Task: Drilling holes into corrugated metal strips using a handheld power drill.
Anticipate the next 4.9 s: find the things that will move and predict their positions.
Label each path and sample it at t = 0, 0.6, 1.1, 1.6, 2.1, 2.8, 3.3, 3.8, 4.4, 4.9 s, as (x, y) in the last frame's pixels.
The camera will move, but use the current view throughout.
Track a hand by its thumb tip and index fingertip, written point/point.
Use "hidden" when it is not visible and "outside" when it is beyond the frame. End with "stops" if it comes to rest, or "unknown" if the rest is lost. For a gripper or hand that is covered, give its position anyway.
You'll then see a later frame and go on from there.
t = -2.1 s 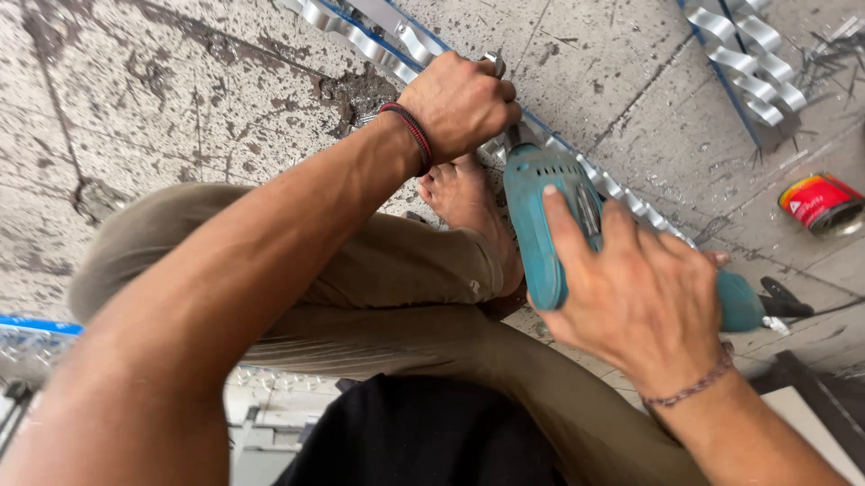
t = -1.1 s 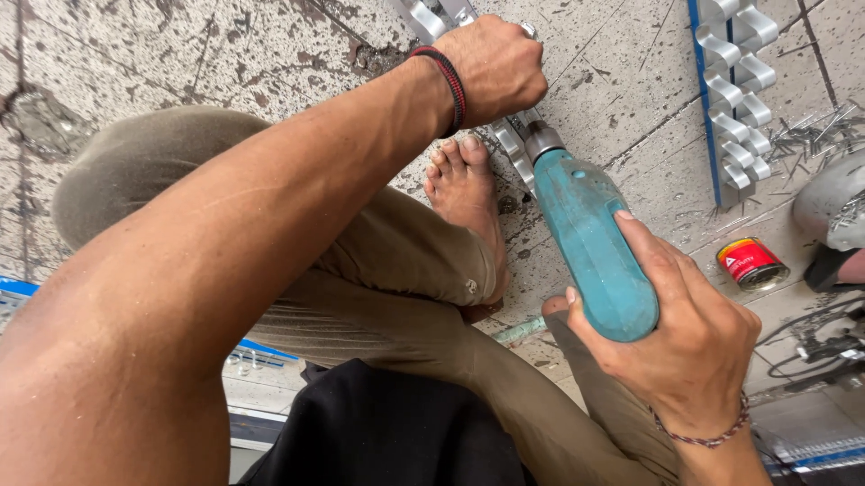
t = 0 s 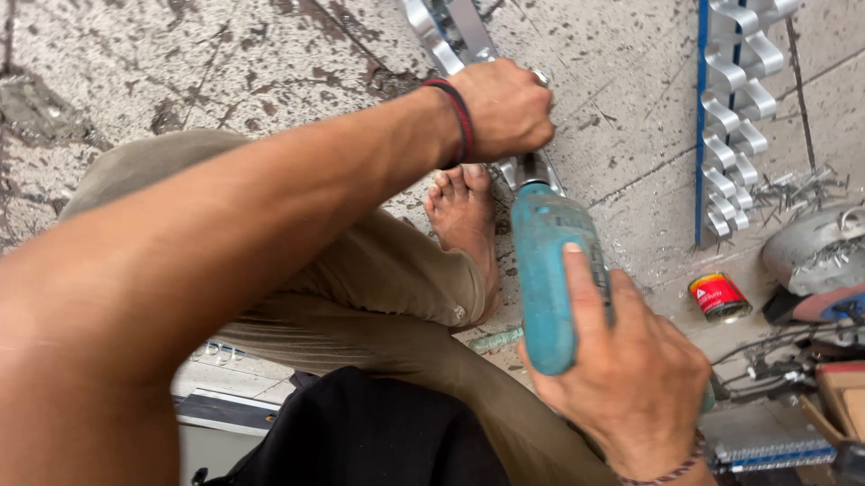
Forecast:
teal power drill: (554, 270) (560, 268) (659, 338) outside outside (770, 480) (762, 483) (740, 354) (650, 248) (649, 224)
long corrugated metal strip with blue edge: (551, 175) (590, 234) (623, 243) (563, 237) (534, 234) (589, 289) (611, 279) (596, 234) (570, 215) (565, 212)
left hand: (528, 129)/(508, 129) (508, 128)/(508, 127) (501, 120)/(535, 128) unknown
right hand: (529, 337)/(577, 247) (551, 324)/(577, 244) (632, 403)/(722, 318) outside outside outside/(781, 483) outside (724, 418)/(810, 355) (650, 312)/(699, 231) (645, 288)/(691, 205)

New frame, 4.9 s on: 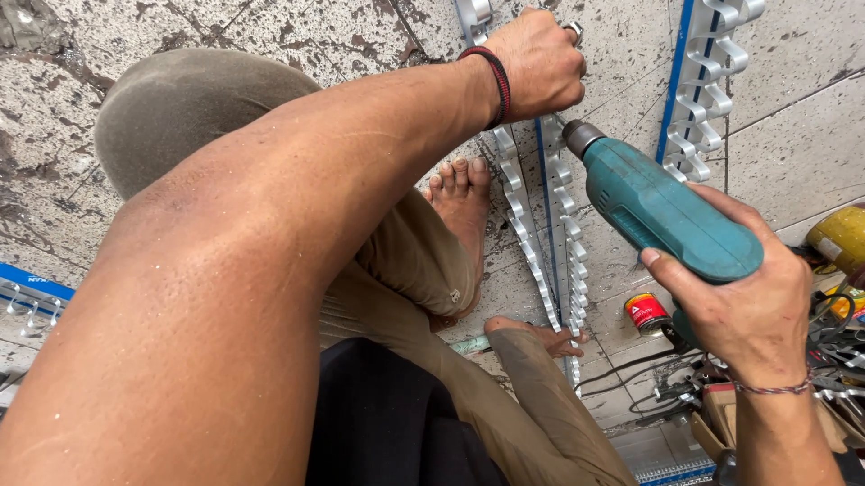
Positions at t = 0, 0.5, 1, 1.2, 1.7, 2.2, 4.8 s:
teal power drill: (662, 209) (651, 205) (639, 203) (639, 205) (639, 201) (576, 217) hidden
long corrugated metal strip with blue edge: (565, 209) (564, 208) (565, 208) (567, 205) (561, 207) (541, 117) (612, 107)
left hand: (560, 82)/(545, 78) (556, 75)/(541, 78) (555, 73)/(541, 74) (551, 70)/(539, 74) (544, 72)/(538, 77) (552, 76)/(534, 79) (585, 170)/(624, 159)
right hand: (656, 263)/(698, 194) (647, 261)/(689, 190) (636, 257)/(679, 188) (635, 259)/(678, 190) (635, 254)/(676, 185) (547, 277)/(604, 190) unknown

